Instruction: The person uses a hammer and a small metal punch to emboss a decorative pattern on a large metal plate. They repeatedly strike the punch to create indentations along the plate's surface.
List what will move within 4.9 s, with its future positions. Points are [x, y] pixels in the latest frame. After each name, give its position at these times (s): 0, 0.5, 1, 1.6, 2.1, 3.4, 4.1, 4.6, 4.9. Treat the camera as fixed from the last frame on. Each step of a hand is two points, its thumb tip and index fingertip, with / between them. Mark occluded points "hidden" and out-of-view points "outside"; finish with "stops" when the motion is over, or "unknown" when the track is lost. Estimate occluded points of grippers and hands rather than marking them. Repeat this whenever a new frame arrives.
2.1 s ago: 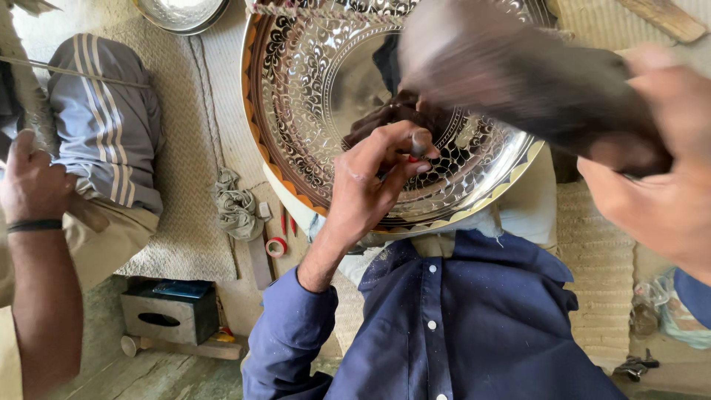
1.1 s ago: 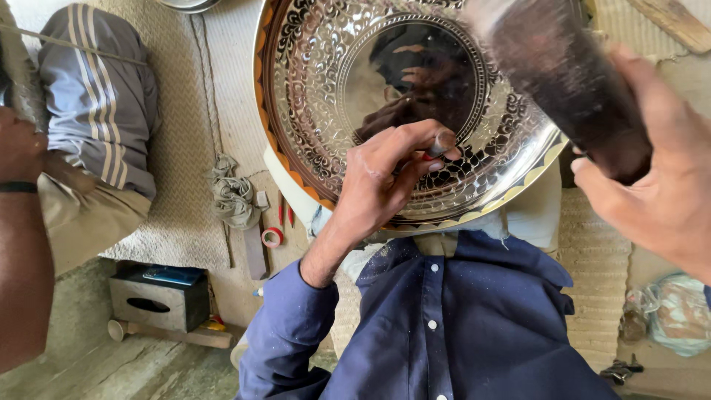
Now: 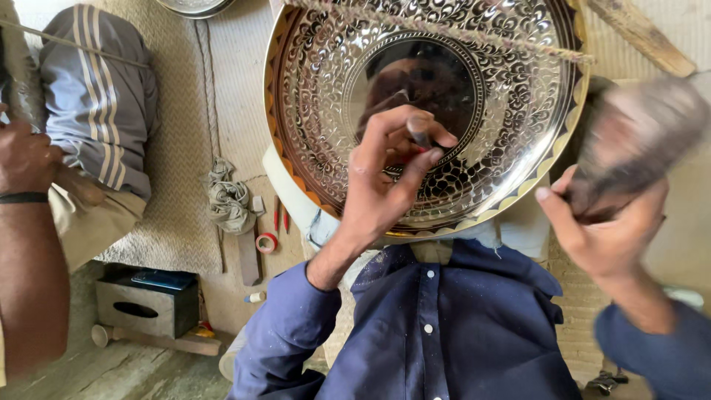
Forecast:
dark wooden mallet block: [628, 150] [625, 141] [533, 144] [534, 135] [595, 91] [521, 122] [568, 105] [525, 141] [579, 110]
small metal punch with red band: [420, 133] [447, 144] [444, 157] [454, 154] [463, 146] [452, 144] [458, 147] [449, 159] [459, 152]
left hand: [435, 153]/[427, 118] [452, 157]/[451, 126] [449, 162]/[452, 136] [455, 161]/[463, 135] [455, 161]/[465, 138] [447, 153]/[451, 127] [447, 164]/[457, 138] stops
right hand: [550, 193]/[612, 152] [568, 198]/[634, 159] [625, 184]/[615, 149] [612, 173]/[607, 107] [610, 172]/[616, 88] [639, 160]/[594, 101] [608, 167]/[599, 113] [605, 176]/[585, 113] [593, 176]/[591, 101]

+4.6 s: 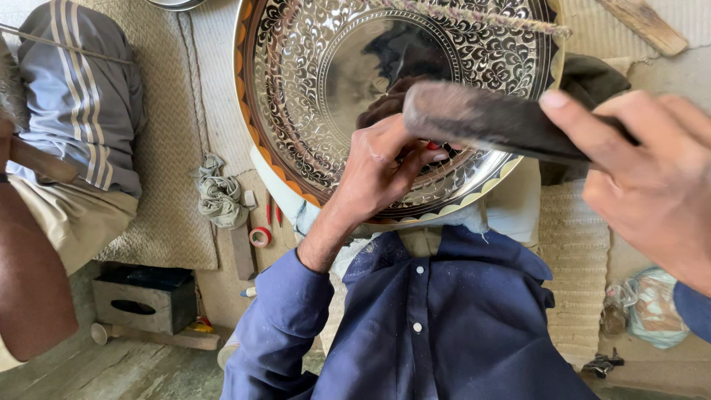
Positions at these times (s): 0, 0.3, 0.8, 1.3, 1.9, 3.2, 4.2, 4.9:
dark wooden mallet block: [511, 122] [565, 87] [508, 117] [564, 87] [589, 72] [490, 102] [537, 70] [493, 110]
small metal punch with red band: [434, 144] [444, 136] [434, 143] [445, 138] [433, 129] [424, 140] [429, 135] [426, 141]
left hand: [433, 151]/[443, 124] [431, 153]/[443, 123] [425, 151]/[444, 122] [427, 152]/[445, 119] [422, 141]/[433, 110] [418, 150]/[423, 123] [418, 151]/[428, 122] [417, 150]/[430, 124]
right hand: [593, 156]/[570, 90] [581, 156]/[575, 76] [609, 151]/[569, 87] [613, 153]/[604, 82] [604, 134]/[599, 95] [581, 133]/[549, 74] [572, 138]/[560, 60] [584, 132]/[551, 76]

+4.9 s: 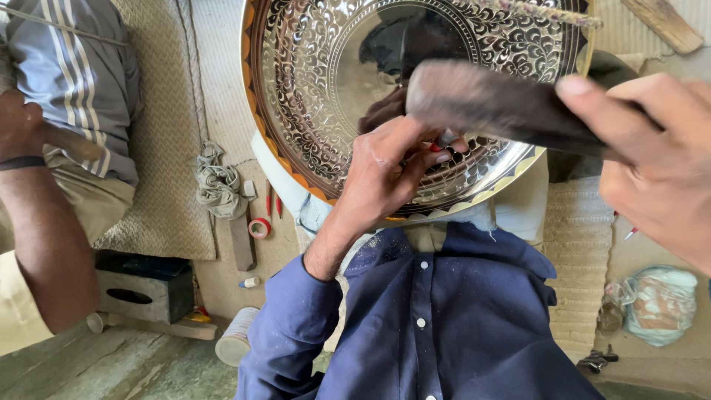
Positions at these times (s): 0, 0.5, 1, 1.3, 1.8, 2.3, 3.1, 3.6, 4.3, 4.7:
dark wooden mallet block: [517, 109] [551, 87] [515, 105] [530, 93] [513, 121] [489, 104] [501, 80] [489, 129] [506, 100] [497, 95]
small metal punch with red band: [442, 140] [447, 136] [432, 134] [399, 130] [409, 157] [411, 155] [415, 153] [417, 155] [419, 157] [412, 158]
left hand: [432, 149]/[449, 122] [430, 149]/[446, 118] [433, 143]/[436, 116] [426, 147]/[405, 119] [418, 166]/[411, 146] [421, 166]/[409, 154] [422, 169]/[417, 150] [426, 169]/[421, 151] [424, 173]/[423, 153] [419, 169]/[416, 152]
right hand: [612, 135]/[586, 75] [621, 146]/[602, 80] [635, 137]/[573, 84] [630, 131]/[582, 70] [637, 129]/[555, 90] [618, 122]/[567, 62] [598, 128]/[536, 64] [607, 143]/[531, 79] [617, 138]/[537, 78] [623, 112]/[559, 60]

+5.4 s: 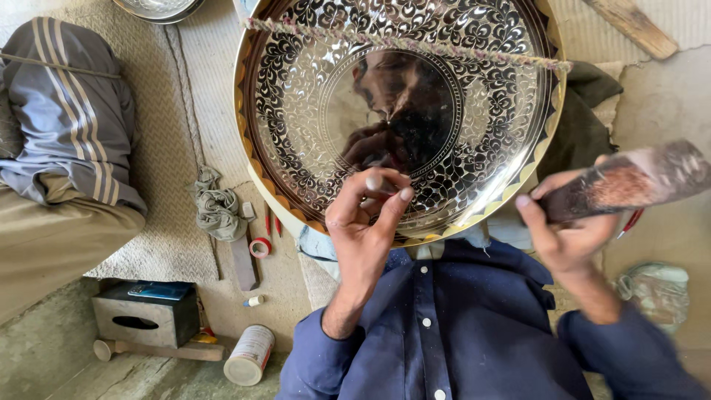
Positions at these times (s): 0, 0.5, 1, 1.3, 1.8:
dark wooden mallet block: [622, 183] [562, 151] [621, 79] [534, 84] [483, 153]
small metal punch with red band: [381, 186] [406, 183] [409, 182] [410, 180] [412, 187]
left hand: [406, 192]/[392, 175] [422, 202]/[403, 161] [422, 199]/[404, 162] stops
right hand: [523, 197]/[567, 172] [552, 210]/[583, 157] [566, 172]/[595, 117] [560, 170]/[558, 82] [579, 168]/[512, 104]

